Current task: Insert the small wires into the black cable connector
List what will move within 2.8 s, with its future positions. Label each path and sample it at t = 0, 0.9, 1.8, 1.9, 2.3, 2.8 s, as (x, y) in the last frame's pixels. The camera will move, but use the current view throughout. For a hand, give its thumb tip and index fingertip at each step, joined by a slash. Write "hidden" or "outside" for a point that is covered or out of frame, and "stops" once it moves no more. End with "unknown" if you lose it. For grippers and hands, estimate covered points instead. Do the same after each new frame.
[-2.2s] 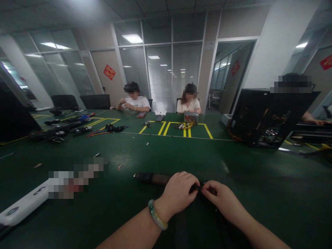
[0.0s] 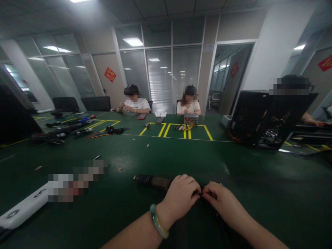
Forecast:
left hand: (200, 197)/(200, 194) (200, 198)/(198, 191) (198, 193)/(198, 192) (198, 193)/(197, 192) (198, 193)/(198, 191) (198, 194)/(199, 186)

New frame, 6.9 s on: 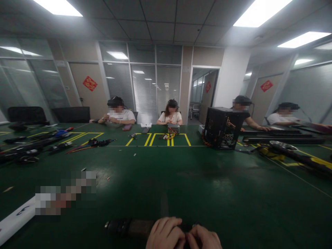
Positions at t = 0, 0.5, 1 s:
left hand: (181, 233)/(182, 238) (181, 235)/(182, 239) (174, 240)/(184, 234)

